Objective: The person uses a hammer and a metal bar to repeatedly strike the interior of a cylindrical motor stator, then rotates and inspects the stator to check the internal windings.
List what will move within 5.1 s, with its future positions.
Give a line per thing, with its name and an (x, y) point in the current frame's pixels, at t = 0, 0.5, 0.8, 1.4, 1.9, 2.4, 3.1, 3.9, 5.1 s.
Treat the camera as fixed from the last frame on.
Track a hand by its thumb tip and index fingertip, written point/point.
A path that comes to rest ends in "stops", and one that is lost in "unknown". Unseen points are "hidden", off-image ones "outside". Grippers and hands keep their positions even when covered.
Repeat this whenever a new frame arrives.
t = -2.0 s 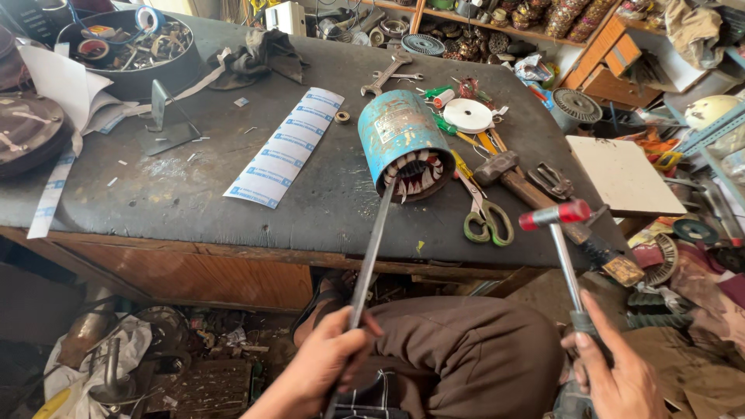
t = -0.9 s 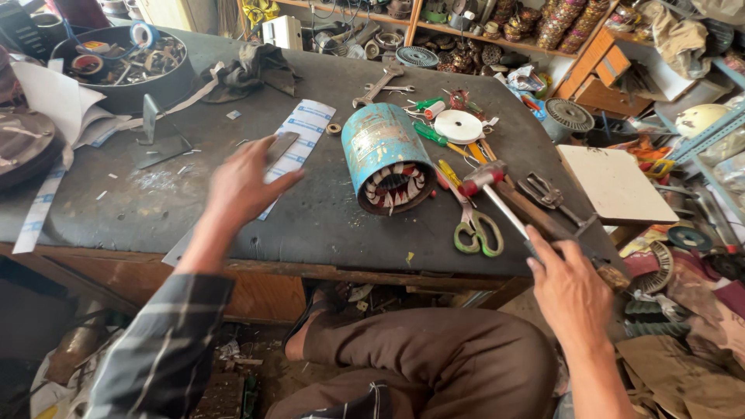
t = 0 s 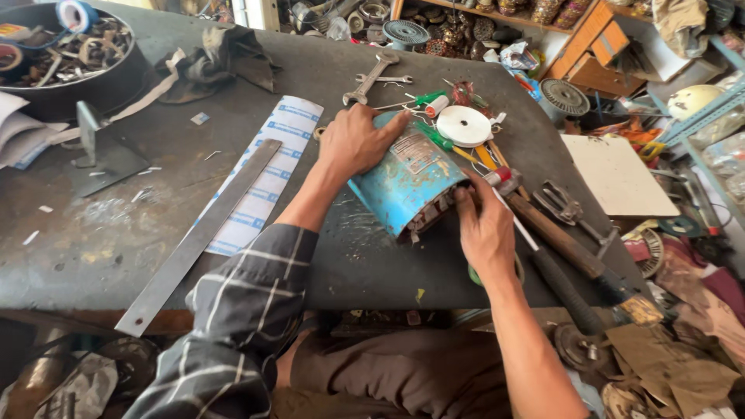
blue cylindrical motor stator: (407, 177) (405, 193) (411, 191) (412, 193) (417, 197) (390, 178) (379, 178) stops
flat steel bar: (203, 234) (203, 234) (203, 234) (203, 234) (203, 234) (203, 234) (203, 234) (218, 251) (391, 401)
left hand: (410, 116)/(377, 127) (441, 130)/(402, 122) (448, 128)/(417, 118) (434, 98)/(411, 81) (402, 244)/(414, 158) (350, 222)/(368, 136) (259, 246)/(219, 167) (213, 298)/(192, 250) outside
right hand: (460, 188)/(464, 172) (461, 218)/(461, 216) (461, 260)/(466, 234) (467, 269)/(462, 248) (465, 287)/(457, 269) (417, 340)/(401, 324) (430, 305)/(424, 282) (412, 202)/(404, 167) (391, 323)/(394, 297)

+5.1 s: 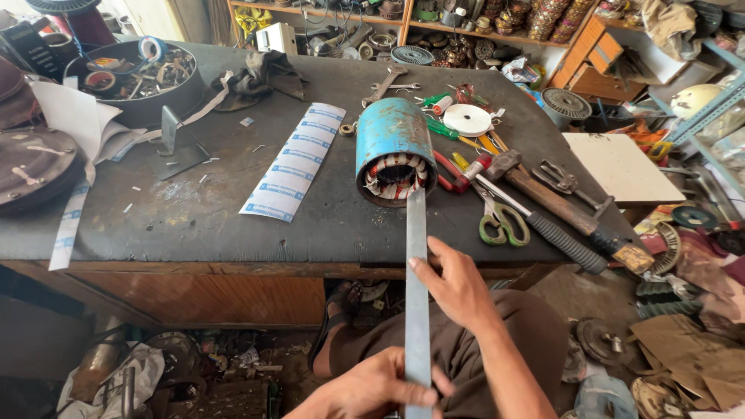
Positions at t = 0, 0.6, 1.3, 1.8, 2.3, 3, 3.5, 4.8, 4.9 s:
flat steel bar: (417, 305) (402, 266) (400, 260) (404, 263) (395, 266) (401, 267) (401, 267) (385, 268) (387, 268)
red-tipped mallet with steel shaft: (527, 215) (527, 215) (531, 209) (480, 218) (474, 215) (461, 241) (474, 248) stops
left hand: (435, 396)/(445, 382) (435, 287)/(432, 278) (437, 279)/(437, 273) (440, 282)/(441, 276) (433, 285)/(433, 278) (437, 286)/(437, 278) (439, 282)/(441, 278) (423, 285)/(423, 280) (424, 286)/(424, 281)
right hand: (413, 259)/(414, 245) (468, 186)/(475, 169) (521, 207)/(523, 196) (479, 213)/(477, 174) (471, 204)/(467, 165) (461, 248)/(447, 205) (476, 253)/(467, 208) (465, 250)/(456, 205) (467, 252)/(460, 208)

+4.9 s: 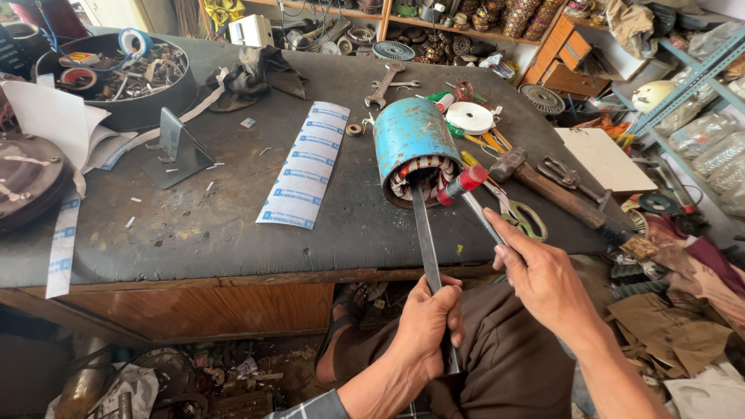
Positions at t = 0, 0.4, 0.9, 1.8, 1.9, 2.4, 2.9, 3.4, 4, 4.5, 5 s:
flat steel bar: (433, 276) (430, 275) (421, 279) (422, 285) (422, 285) (418, 285) (415, 284) (413, 284) (310, 273) (236, 194) (252, 195)
red-tipped mallet with steel shaft: (510, 251) (484, 246) (502, 253) (493, 252) (493, 252) (474, 250) (491, 255) (467, 249) (544, 211) (512, 198) (522, 198)
left hand: (457, 288)/(455, 283) (459, 287)/(456, 282) (451, 294)/(446, 288) (452, 300)/(447, 296) (451, 301)/(447, 295) (453, 301)/(448, 296) (450, 297)/(443, 293) (449, 296)/(444, 292) (308, 336)/(295, 320) (249, 210)/(225, 187) (404, 105)/(397, 94)
right hand: (500, 252)/(491, 209) (476, 248)/(467, 203) (493, 252)/(486, 210) (485, 251)/(478, 210) (485, 250)/(479, 209) (469, 252)/(461, 212) (486, 253)/(481, 212) (464, 251)/(456, 211) (538, 208)/(531, 181) (493, 184)/(495, 160) (420, 204)/(414, 178)

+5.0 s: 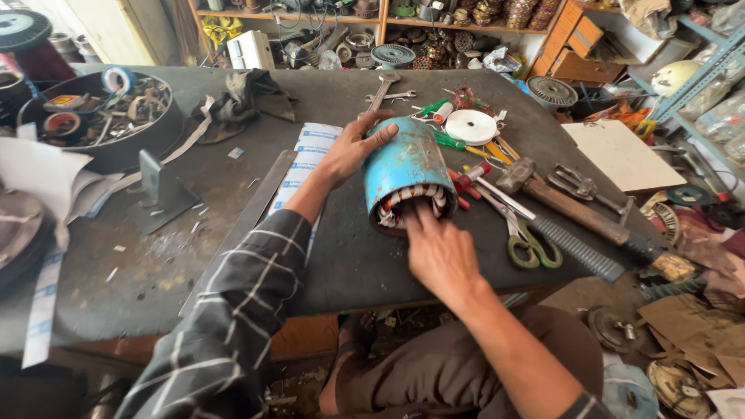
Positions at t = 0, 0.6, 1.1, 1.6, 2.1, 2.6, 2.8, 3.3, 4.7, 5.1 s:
blue cylindrical motor stator: (407, 173) (392, 177) (368, 179) (355, 177) (351, 190) (333, 263) (335, 276) (340, 277) (451, 242) (463, 240)
left hand: (395, 130)/(389, 115) (373, 120)/(388, 136) (352, 117)/(365, 134) (339, 117)/(339, 115) (360, 140)/(375, 118) (324, 342)/(270, 185) (324, 371)/(259, 201) (323, 355)/(276, 203) (534, 236)/(511, 186) (513, 236)/(519, 181)
right hand: (421, 235)/(412, 207) (362, 240)/(366, 201) (426, 221)/(421, 196) (403, 149)/(387, 120) (380, 164)/(392, 137) (346, 332)/(368, 305) (352, 339)/(369, 321) (351, 341)/(372, 317) (470, 294)/(493, 291) (561, 265)/(563, 239)

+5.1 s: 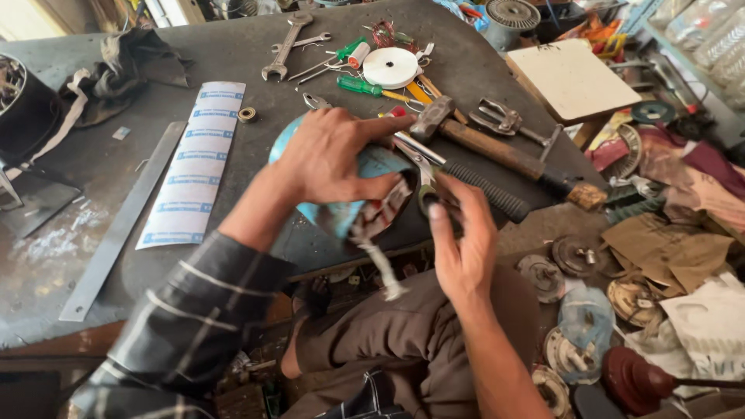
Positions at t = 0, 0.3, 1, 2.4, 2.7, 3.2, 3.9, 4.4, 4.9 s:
blue cylindrical motor stator: (342, 189) (336, 188) (292, 123) (305, 143) (299, 115) (300, 108) stops
flat steel bar: (126, 218) (126, 218) (126, 218) (126, 218) (126, 218) (126, 218) (92, 228) (315, 327) (328, 288)
left hand: (388, 178)/(399, 116) (356, 204)/(324, 109) (259, 85)/(253, 42) (295, 153)/(247, 90) (287, 109)/(238, 46) (169, 173)/(105, 119) (125, 271)/(57, 207) (314, 412)/(320, 373) (352, 305)/(355, 285)
right hand: (436, 203)/(442, 175) (394, 202)/(378, 161) (347, 97)/(323, 95) (337, 132)/(332, 110) (334, 97)/(322, 84) (357, 114)/(355, 96) (367, 185)/(362, 159) (307, 314)/(291, 283) (401, 210)/(401, 178)

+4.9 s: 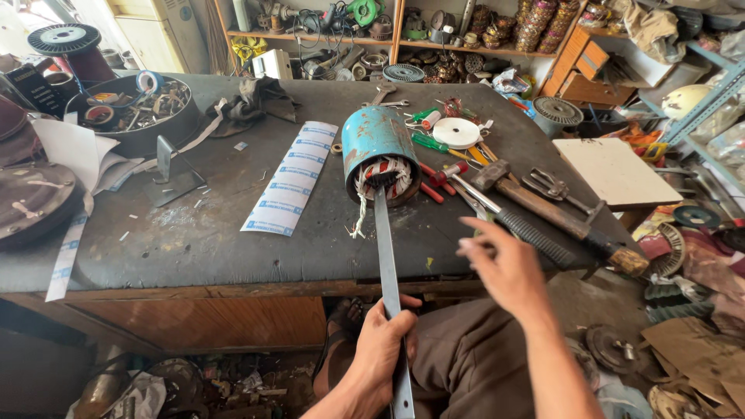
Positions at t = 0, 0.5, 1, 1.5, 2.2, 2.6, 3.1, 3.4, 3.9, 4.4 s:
flat steel bar: (391, 301) (400, 260) (396, 256) (398, 255) (395, 265) (386, 265) (392, 276) (393, 270) (391, 274) (387, 267)
red-tipped mallet with steel shaft: (498, 212) (502, 213) (529, 221) (490, 240) (461, 249) (474, 240) (478, 251) (483, 254) (449, 254) (474, 258)
left hand: (413, 319)/(415, 303) (418, 261)/(419, 251) (415, 257)/(416, 245) (417, 255)/(420, 244) (418, 270)/(419, 255) (408, 257)/(410, 251) (416, 280)/(417, 270) (416, 269)/(417, 259) (414, 276)/(415, 263) (411, 266)/(412, 254)
right hand: (465, 244)/(466, 219) (515, 238)/(518, 209) (538, 248)/(539, 218) (491, 270)/(493, 233) (467, 275)/(462, 235) (483, 275)/(483, 239) (478, 277)/(484, 237) (481, 279)/(487, 240) (450, 280)/(448, 240) (473, 281)/(478, 242)

